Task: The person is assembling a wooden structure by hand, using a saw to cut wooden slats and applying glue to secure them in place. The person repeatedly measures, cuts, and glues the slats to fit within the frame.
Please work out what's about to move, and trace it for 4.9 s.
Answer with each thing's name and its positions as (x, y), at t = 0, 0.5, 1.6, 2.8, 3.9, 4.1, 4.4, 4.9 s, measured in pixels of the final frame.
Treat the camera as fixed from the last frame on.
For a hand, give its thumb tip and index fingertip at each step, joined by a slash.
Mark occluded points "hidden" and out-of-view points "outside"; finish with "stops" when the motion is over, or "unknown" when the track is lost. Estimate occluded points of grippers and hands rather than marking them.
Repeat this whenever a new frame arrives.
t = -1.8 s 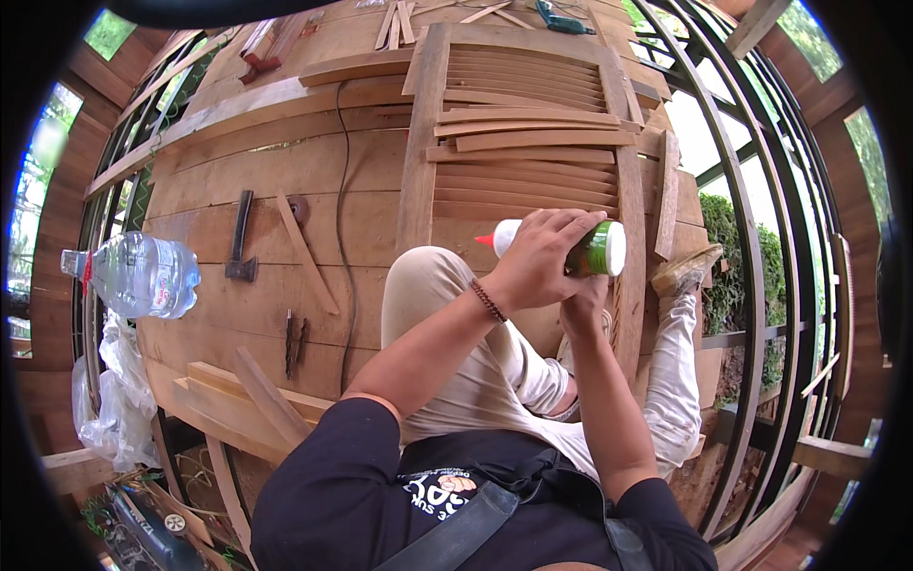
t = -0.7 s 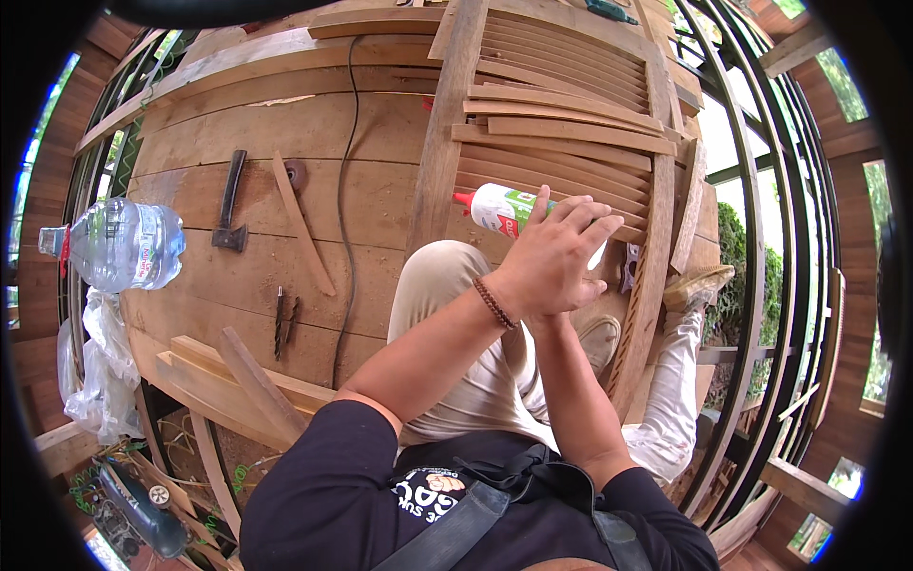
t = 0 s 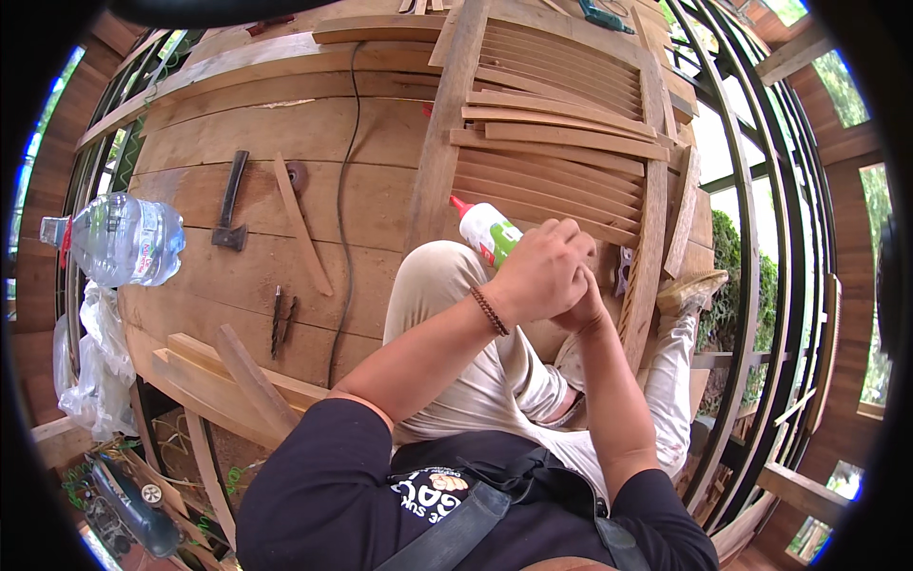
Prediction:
green and white glue bottle with red nozzle: (502, 244) (509, 241) hidden (596, 353) (515, 239) stops
left hand: (575, 272)/(585, 253) (592, 253)/(594, 241) (613, 276)/(614, 268) (565, 393)/(563, 377) (561, 448)/(578, 429) stops

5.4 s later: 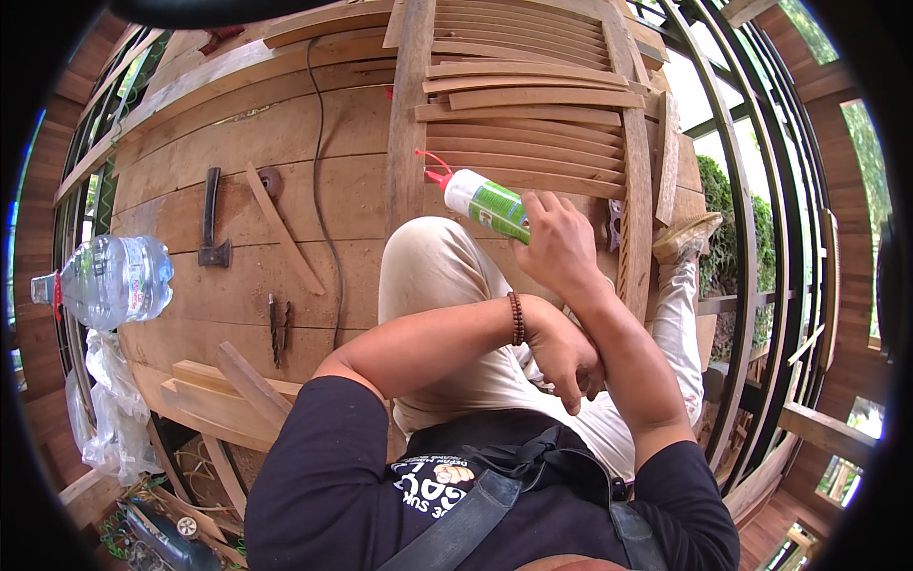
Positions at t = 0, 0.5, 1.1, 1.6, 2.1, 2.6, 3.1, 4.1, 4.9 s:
green and white glue bottle with red nozzle: (495, 208) (496, 215) (602, 259) (596, 248) (607, 237) (606, 235) (601, 234) (624, 258) (574, 233)
left hand: (571, 416)/(584, 395) (566, 418)/(578, 398) (592, 386)/(596, 371) (608, 315)/(599, 305) (600, 313)/(595, 309) (600, 316)/(595, 311) (600, 317)/(594, 313) (598, 286)/(595, 284) (571, 196)/(553, 170)
right hand: (525, 235)/(530, 205) (523, 246)/(528, 215) (584, 300)/(580, 277) (569, 271)/(563, 262) (576, 249)/(566, 247) (581, 241)/(567, 241) (580, 238)/(565, 237) (585, 252)/(566, 248) (585, 221)/(623, 186)

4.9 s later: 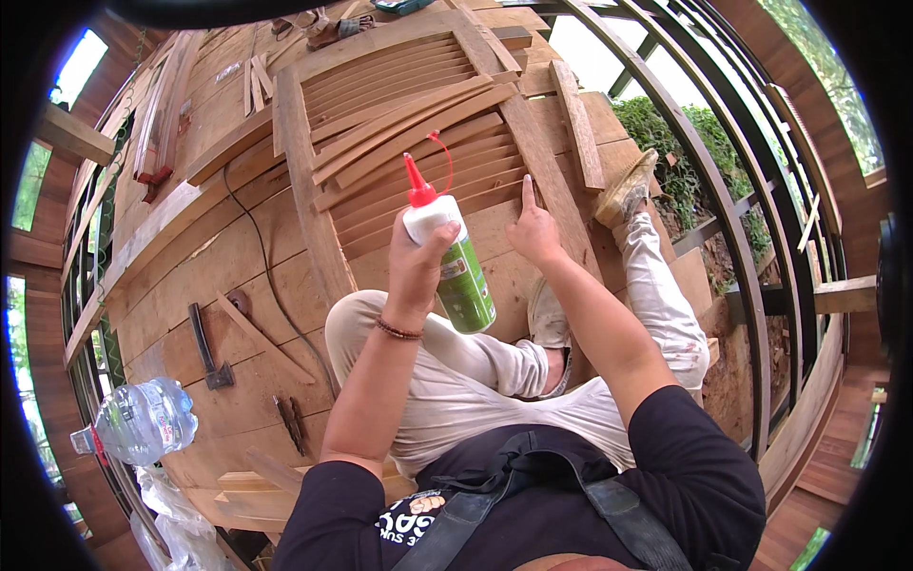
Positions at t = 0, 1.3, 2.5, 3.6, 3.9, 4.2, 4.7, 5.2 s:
green and white glue bottle with red nozzle: (451, 261) (491, 315) (550, 278) (685, 303) (701, 305) stops
thin wooden slat: (399, 123) (399, 123) (399, 123) (399, 123) (399, 123) (399, 123) (398, 127) (520, 247)
left hand: (452, 223)/(435, 205) (501, 330)/(511, 248) (575, 308)/(562, 238) (519, 303)/(516, 288) (396, 159)/(384, 150) (396, 143)/(377, 127) (397, 142)/(380, 129) (504, 265)/(509, 242)
right hand: (514, 226)/(535, 175) (369, 291)/(355, 255) (536, 322)/(560, 265) (673, 307)/(690, 298) (728, 343)/(735, 336) (650, 292)/(655, 276) (588, 266)/(597, 246) (616, 230)/(614, 222)

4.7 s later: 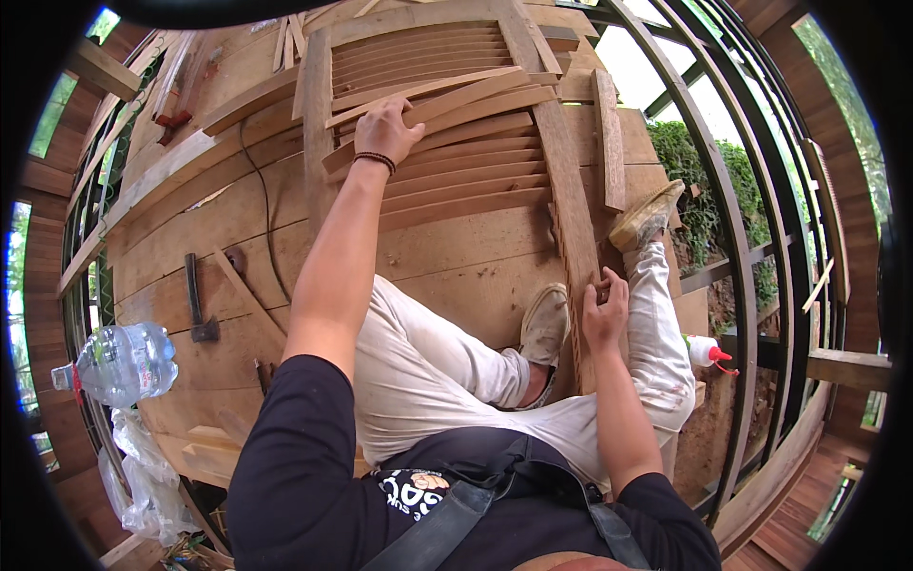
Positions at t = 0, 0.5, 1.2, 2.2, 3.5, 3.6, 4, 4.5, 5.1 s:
green and white glue bottle with red nozzle: (698, 351) (698, 351) (698, 351) (698, 351) (698, 351) (695, 343) (740, 369) (754, 401) (704, 396)
thin wooden slat: (425, 110) (527, 255) (465, 230) (523, 235) (484, 251) (474, 281) (527, 317) (486, 254) (459, 258)
left hand: (421, 124)/(407, 108) (507, 271)/(517, 249) (493, 243)/(500, 221) (516, 253)/(529, 221) (491, 205)/(485, 203) (482, 228)/(481, 227) (512, 345)/(520, 338) (505, 276)/(505, 249) (488, 269)/(487, 254)
right hand: (592, 288)/(605, 269) (629, 258)/(628, 250) (562, 233)/(559, 227) (612, 266)/(613, 262) (672, 339)/(677, 336) (665, 334)/(670, 330) (718, 364)/(737, 359) (738, 400)/(753, 385) (682, 394)/(730, 347)

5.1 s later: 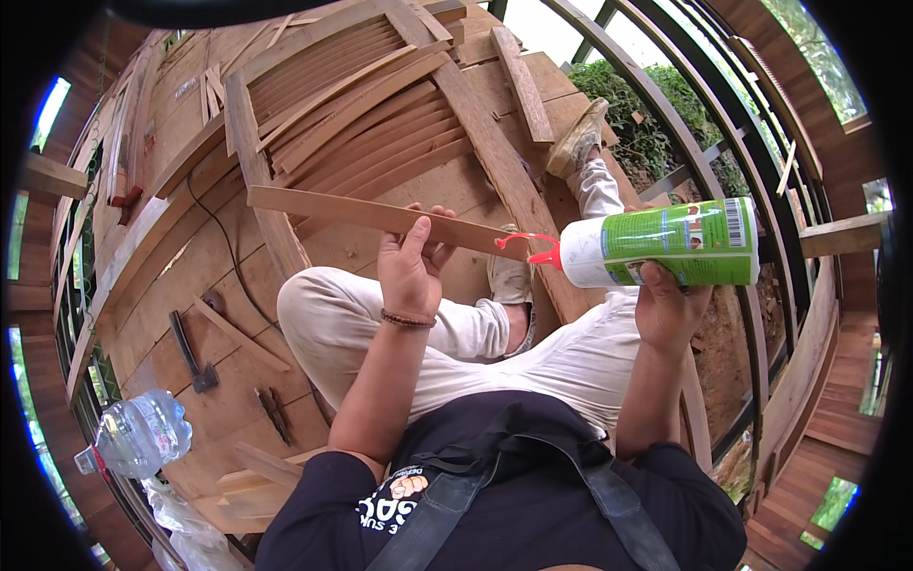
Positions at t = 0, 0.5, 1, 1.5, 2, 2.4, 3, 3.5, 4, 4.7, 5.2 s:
green and white glue bottle with red nozzle: (656, 246) (650, 244) (650, 242) (663, 249) (644, 244) (645, 241) (654, 232) (725, 186) (664, 257) (680, 250) (680, 250)
thin wooden slat: (391, 218) (393, 218) (392, 217) (392, 217) (393, 219) (392, 219) (394, 219) (386, 216) (356, 172) (414, 148) (409, 191)
left hand: (421, 220)/(416, 208) (424, 221)/(417, 208) (426, 222)/(419, 208) (425, 221)/(419, 208) (425, 223)/(419, 210) (424, 223)/(418, 209) (425, 223)/(419, 210) (422, 228)/(417, 214) (395, 206)/(377, 181) (403, 166)/(390, 142) (400, 200)/(404, 184)
right hand: (644, 265)/(679, 205) (632, 260)/(658, 210) (634, 259)/(669, 208) (637, 269)/(680, 212) (621, 261)/(653, 214) (623, 258)/(653, 211) (632, 248)/(670, 200) (704, 210)/(728, 174) (652, 266)/(655, 255) (613, 173)/(610, 161) (517, 145)/(515, 137)

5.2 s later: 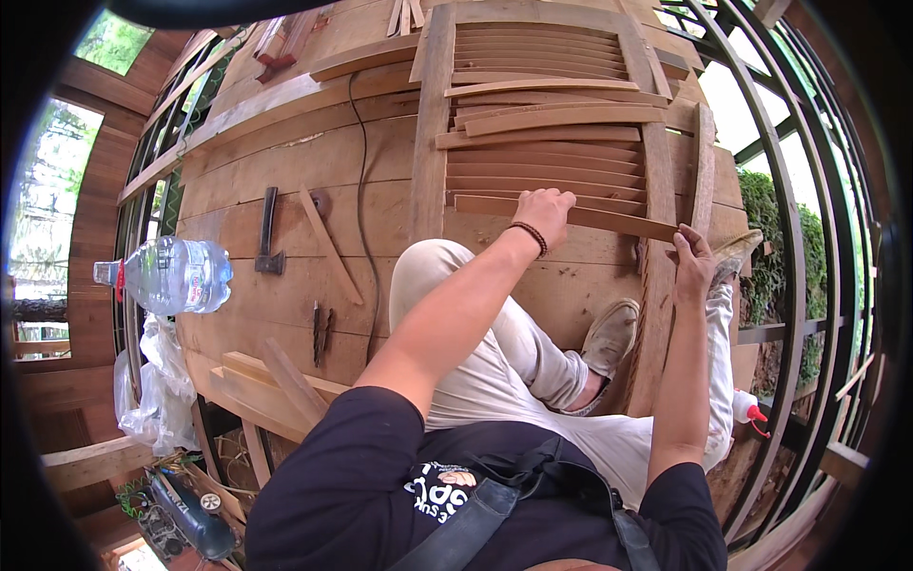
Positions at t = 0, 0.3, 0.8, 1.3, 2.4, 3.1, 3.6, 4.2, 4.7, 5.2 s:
thin wooden slat: (568, 216) (566, 220) (561, 221) (559, 220) (554, 217) (551, 214) (553, 218) (545, 225) (551, 214) (552, 216)
thick wooden block: (702, 168) (702, 168) (702, 168) (702, 168) (702, 168) (702, 168) (706, 173) (711, 173) (699, 285) (683, 350)
left hand: (557, 220)/(567, 207) (547, 221)/(558, 211) (543, 224)/(555, 213) (542, 224)/(555, 213) (572, 227)/(582, 206) (585, 226)/(602, 204) (600, 230)/(614, 212) (593, 239)/(605, 217) (592, 228)/(607, 209) (592, 226)/(608, 206)
right hand: (679, 234)/(680, 226) (667, 233)/(669, 226) (661, 235)/(663, 229) (660, 236)/(662, 230) (655, 234)/(658, 226) (670, 286)/(673, 278) (699, 234)/(713, 220) (705, 211)/(706, 216) (663, 375)/(692, 335) (646, 415)/(693, 393)

